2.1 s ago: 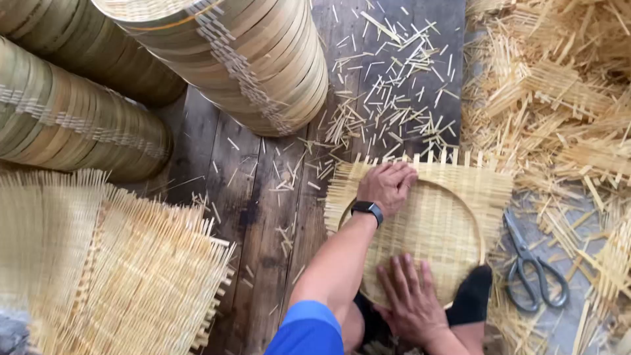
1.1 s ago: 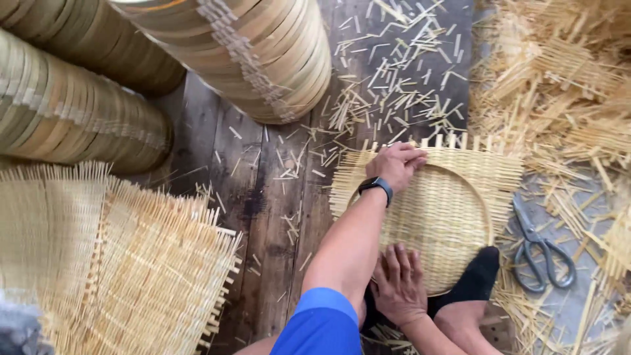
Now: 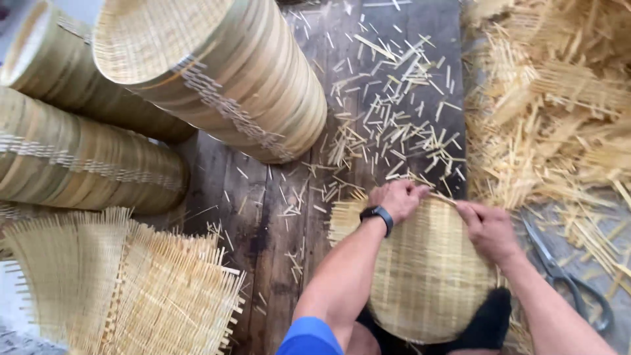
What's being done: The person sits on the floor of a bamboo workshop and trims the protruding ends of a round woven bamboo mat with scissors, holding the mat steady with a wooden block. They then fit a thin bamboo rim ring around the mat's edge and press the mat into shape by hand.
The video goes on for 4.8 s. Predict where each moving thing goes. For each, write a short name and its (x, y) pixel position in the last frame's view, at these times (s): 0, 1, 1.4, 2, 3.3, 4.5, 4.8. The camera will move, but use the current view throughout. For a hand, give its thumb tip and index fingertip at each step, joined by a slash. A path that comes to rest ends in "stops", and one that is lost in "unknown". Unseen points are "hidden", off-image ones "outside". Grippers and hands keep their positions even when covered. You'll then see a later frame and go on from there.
round woven bamboo mat: (430, 266) (419, 249) (420, 254) (419, 249) (423, 252) (429, 244) (431, 246)
thin bamboo rim ring: (430, 268) (419, 249) (420, 254) (420, 249) (423, 252) (429, 244) (431, 246)
left hand: (427, 187)/(414, 194) (386, 188)/(382, 193) (381, 189)/(376, 200) (359, 200)/(353, 212) (349, 211)/(355, 219) (364, 236)/(352, 236) (364, 246)/(358, 247)
right hand: (460, 206)/(457, 201) (408, 178)/(420, 181) (389, 189)/(395, 190) (371, 191)/(394, 197) (361, 203)/(373, 204) outside outside

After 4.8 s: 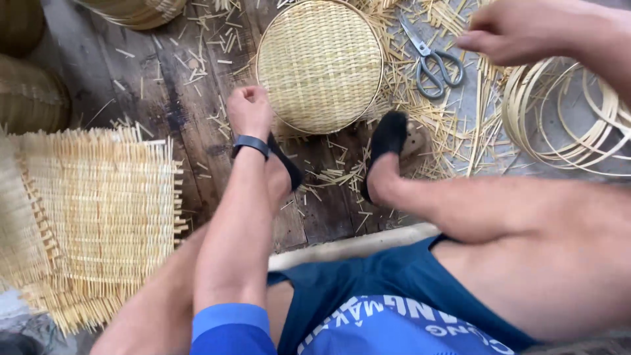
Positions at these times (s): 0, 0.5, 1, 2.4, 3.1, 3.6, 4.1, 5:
round woven bamboo mat: (319, 66) (330, 65) (319, 65) (318, 44) (341, 61) (325, 57) (332, 74) (332, 79)
thin bamboo rim ring: (319, 66) (330, 65) (319, 65) hidden hidden hidden hidden (332, 79)
dark round wooden block with two battens: hidden hidden hidden (313, 43) (341, 61) (322, 60) (329, 71) (331, 78)
large metal scissors: (430, 57) (430, 57) (430, 57) (430, 57) (430, 57) (426, 57) (415, 94) (405, 56)
left hand: (261, 88)/(257, 93) (269, 1)/(275, 37) (285, 22)/(275, 31) (314, 62)/(284, 26) (327, 82)/(302, 41) (349, 79)/(328, 37) (354, 86)/(346, 45) (351, 99)/(355, 50)
right hand: (460, 43)/(476, 45) outside/(352, 12) outside (322, 56)/(326, 0) (349, 57)/(347, 13) (428, 89)/(439, 78) (410, 104)/(426, 93) (404, 58)/(424, 41)

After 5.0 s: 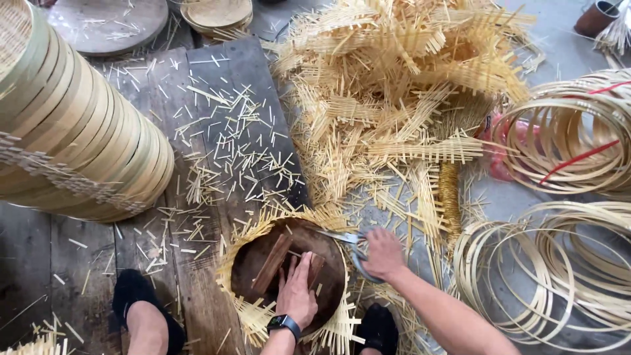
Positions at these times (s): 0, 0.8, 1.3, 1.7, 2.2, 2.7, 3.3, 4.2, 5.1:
round woven bamboo mat: (289, 276) (287, 282) (282, 277) (279, 275) (274, 276) (273, 269) (275, 266) (276, 265) (270, 267)
thin bamboo rim ring: (289, 276) (287, 282) (282, 277) (279, 275) (274, 276) (275, 268) (276, 266) (276, 265) (270, 267)
dark round wooden block with two battens: (288, 276) (287, 282) (283, 276) (280, 274) (274, 276) (275, 269) (277, 267) (275, 265) (270, 267)
large metal scissors: (353, 242) (357, 244) (353, 240) (349, 238) (347, 239) (342, 230) (318, 226) (334, 231) (330, 231)
fringed strip of woven bamboo: hidden hidden hidden hidden (307, 220) (327, 224) (336, 216) (334, 215) (320, 213)
left hand: (310, 292)/(307, 248) (298, 305)/(312, 274) (290, 303)/(311, 277) (293, 317)/(303, 288) (311, 259)/(259, 263) (314, 276)/(267, 253) (312, 286)/(275, 248) (292, 298)/(290, 256) (307, 292)/(290, 274)
right hand: (352, 246)/(366, 231) (371, 254)/(375, 246) (361, 247)/(368, 239) (365, 244)/(365, 239) (362, 247)/(362, 240) (349, 239)/(366, 239) (338, 239)/(348, 227) (348, 239)/(353, 221) (346, 234)/(351, 230)

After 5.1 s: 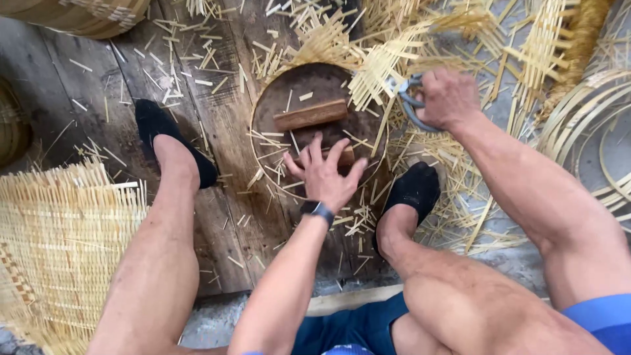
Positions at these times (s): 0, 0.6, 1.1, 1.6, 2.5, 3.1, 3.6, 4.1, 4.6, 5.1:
round woven bamboo mat: (318, 131) (329, 135) (332, 139) (330, 142) (328, 138) (333, 144) (337, 141) (357, 111) (359, 116) (361, 122)
thin bamboo rim ring: (318, 131) (329, 135) (332, 139) (330, 142) (328, 138) (333, 144) (337, 141) (357, 111) (359, 116) (361, 122)
dark round wooden block with two battens: (318, 131) (329, 135) (332, 139) (330, 142) (328, 138) (333, 144) (337, 141) (353, 139) (370, 142) (360, 150)
large metal scissors: (404, 91) (389, 97) (382, 95) (381, 94) (457, 61) (472, 96) stops
fringed strip of woven bamboo: (394, 61) (402, 66) (406, 56) (416, 46) (517, 49) (446, 43) stops
left hand: (359, 164)/(342, 141) (358, 173)/(349, 160) (353, 178)/(341, 170) (370, 142)/(307, 119) (344, 125)/(316, 106) (360, 84)/(353, 77) (285, 96)/(274, 102) (310, 129)/(303, 105) (344, 120)/(342, 97) (339, 147)/(339, 114)
right hand: (423, 94)/(432, 89) (406, 85)/(421, 77) (413, 90)/(423, 72) (403, 94)/(419, 63) (444, 80)/(482, 67) (387, 127)/(392, 125) (392, 122)/(400, 114) (378, 145)/(392, 69) (388, 116)/(400, 88) (361, 152)/(363, 84)

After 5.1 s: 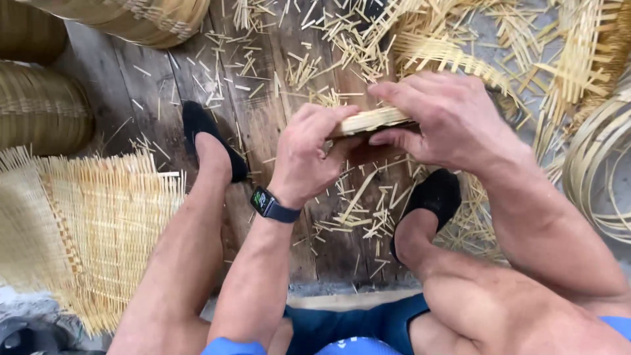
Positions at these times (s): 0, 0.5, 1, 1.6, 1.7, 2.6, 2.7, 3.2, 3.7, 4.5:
round woven bamboo mat: (375, 118) (378, 101) (376, 116) (389, 73) (366, 55) (340, 166) (345, 161) (341, 168) (336, 166) (330, 141)
thin bamboo rim ring: (375, 118) (378, 101) (376, 116) (389, 73) (366, 55) (340, 166) (345, 161) (341, 168) (336, 166) (330, 141)
dark round wooden block with two battens: (373, 144) (373, 128) (380, 135) (391, 101) (387, 86) hidden hidden hidden hidden hidden
left hand: (354, 142)/(356, 110) (350, 113)/(339, 83) (360, 129)/(353, 98) (361, 106)/(348, 68) (378, 100)/(335, 43) (270, 139)/(255, 143) (274, 139)/(281, 141) (329, 138)/(322, 119) (326, 145)/(292, 103) (265, 107)/(267, 99)
right hand: (373, 144)/(378, 81) (385, 103)/(406, 85) (382, 137)/(376, 88) (385, 97)/(423, 37) (400, 135)/(455, 60) (426, 150)/(435, 109) (403, 165)/(415, 108) (337, 154)/(352, 128) (332, 152)/(361, 100) (359, 141)/(375, 114)

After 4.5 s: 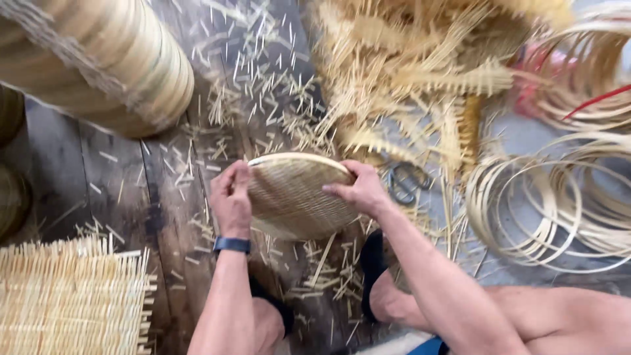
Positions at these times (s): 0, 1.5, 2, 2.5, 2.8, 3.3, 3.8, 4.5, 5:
round woven bamboo mat: (299, 195) (287, 168) (283, 180) (211, 176) (254, 173) (280, 164) (278, 164) (214, 15) hidden
thin bamboo rim ring: (299, 195) (287, 168) (283, 180) (211, 176) (254, 173) (280, 164) (278, 164) (214, 15) hidden
dark round wooden block with two battens: hidden (298, 178) (301, 193) (314, 188) (322, 174) hidden hidden (285, 171) (285, 171)
left hand: (244, 168)/(241, 164) (274, 170)/(266, 159) (259, 172)/(263, 167) (111, 199)/(137, 186) (186, 207)/(192, 200) (230, 198)/(231, 197) (240, 196)/(217, 193) (157, 73)/(159, 57) unknown
right hand: (324, 192)/(332, 173) (286, 199)/(282, 188) (301, 211)/(294, 197) (336, 212)/(323, 208) (328, 207)/(321, 205) (334, 178)/(330, 173) (337, 205)/(328, 211) (321, 224)/(321, 235) (321, 228)/(321, 241)

